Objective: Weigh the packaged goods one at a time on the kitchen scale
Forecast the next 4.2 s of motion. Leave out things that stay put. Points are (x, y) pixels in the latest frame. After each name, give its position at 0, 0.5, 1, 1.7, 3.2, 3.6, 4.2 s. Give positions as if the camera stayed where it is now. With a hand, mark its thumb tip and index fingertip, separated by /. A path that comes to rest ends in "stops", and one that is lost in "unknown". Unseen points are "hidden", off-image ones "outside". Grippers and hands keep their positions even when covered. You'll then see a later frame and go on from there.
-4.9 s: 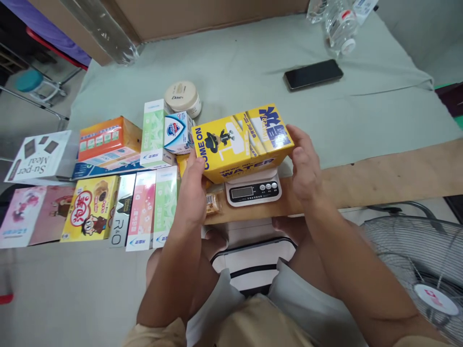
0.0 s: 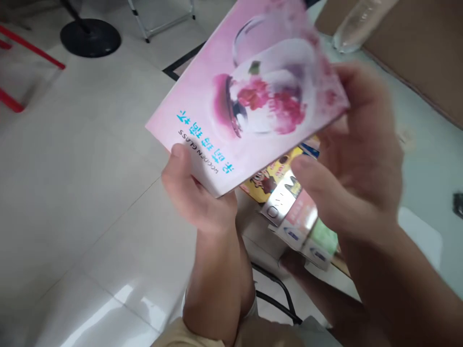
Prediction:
pink floral glass cup box: (250, 96) outside outside outside outside outside outside
left hand: (172, 124)/(200, 105) outside unknown

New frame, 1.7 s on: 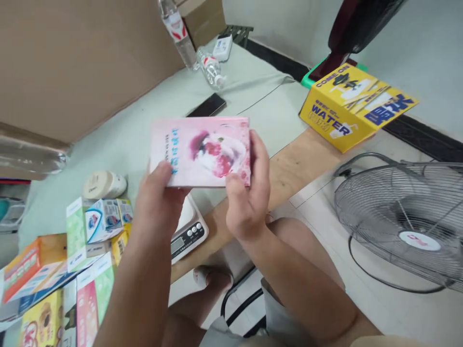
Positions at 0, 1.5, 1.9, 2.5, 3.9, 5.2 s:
pink floral glass cup box: (200, 152) (313, 122) (310, 125) (326, 134) stops
yellow cartoon cream puff box: (42, 323) hidden hidden hidden (72, 331) (180, 204)
left hand: (175, 154)/(184, 143) (337, 74)/(341, 80) (335, 89)/(336, 82) (311, 58)/(321, 55) outside (146, 265)/(130, 237)
right hand: (228, 177)/(248, 127) (319, 141)/(356, 118) (324, 136)/(359, 113) (340, 138)/(360, 113) outside (176, 239)/(173, 213)

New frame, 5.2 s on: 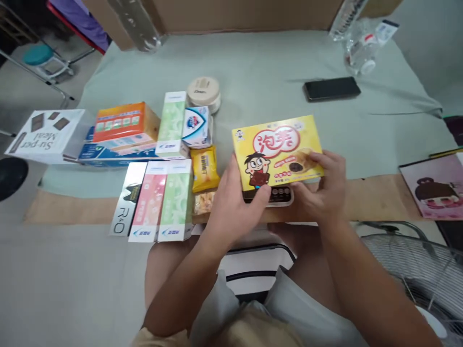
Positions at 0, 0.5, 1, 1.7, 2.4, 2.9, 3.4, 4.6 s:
yellow cartoon cream puff box: (277, 154) (268, 153) (289, 141) (385, 117) (361, 126) (393, 178) (401, 186) (401, 186)
left hand: (265, 185)/(245, 151) (252, 167)/(235, 154) (283, 157)/(263, 125) (387, 93)/(389, 90) (374, 99)/(368, 97) (383, 152)/(370, 151) (386, 143)/(377, 141) (92, 177)/(97, 187)
right hand: (286, 182)/(303, 157) (312, 165)/(313, 149) (330, 168)/(351, 148) (440, 169)/outside (437, 176)/(454, 151) (372, 185)/(362, 180) (399, 185)/(386, 183) (167, 230)/(182, 245)

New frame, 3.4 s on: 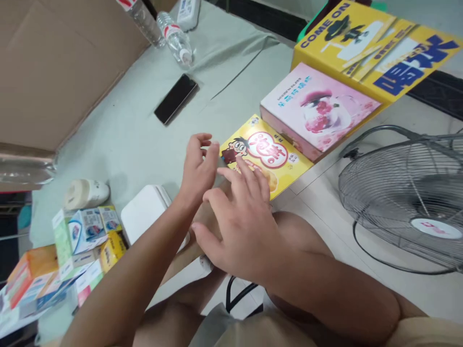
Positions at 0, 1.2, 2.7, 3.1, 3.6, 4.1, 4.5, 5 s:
orange package: (30, 277) (30, 277) (79, 267) (112, 241) (104, 244) (134, 222) (137, 210) (212, 128)
left hand: (215, 144)/(213, 143) outside outside/(55, 281) (96, 283)/(89, 248) (117, 262)/(77, 244) (135, 244)/(110, 218) (143, 222)/(127, 201) unknown
right hand: (199, 216)/(208, 207) outside (121, 265)/(96, 243) (137, 247)/(114, 218) (127, 211)/(129, 209) (123, 206)/(127, 204) (132, 181)/(129, 171) (215, 121)/(211, 107)

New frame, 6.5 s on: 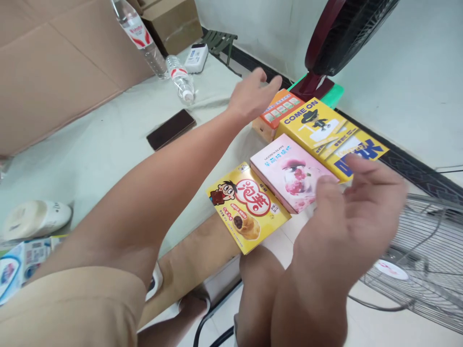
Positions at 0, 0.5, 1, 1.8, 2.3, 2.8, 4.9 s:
white Super Meal box: outside outside outside outside outside outside (90, 248)
left hand: (278, 80)/(271, 94) outside outside outside outside outside (59, 275)/(81, 231)

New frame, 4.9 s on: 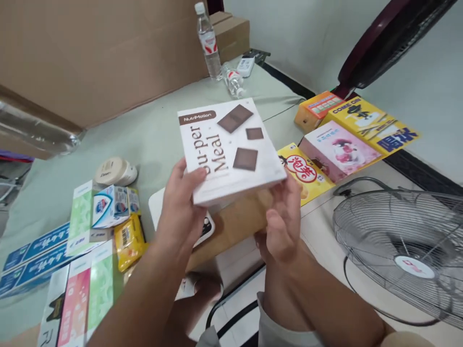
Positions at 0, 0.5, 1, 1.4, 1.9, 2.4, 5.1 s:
white Super Meal box: (230, 150) (280, 110) (282, 115) (291, 112) (293, 112) (271, 135) hidden
left hand: (207, 165)/(200, 155) (270, 110)/(269, 114) (279, 129)/(266, 114) (286, 128)/(273, 115) (288, 128)/(275, 115) (179, 256)/(136, 295) outside
right hand: (270, 209)/(289, 168) (276, 210)/(298, 171) (290, 200)/(307, 166) (289, 197)/(300, 167) (289, 195)/(300, 167) (256, 243)/(287, 266) unknown

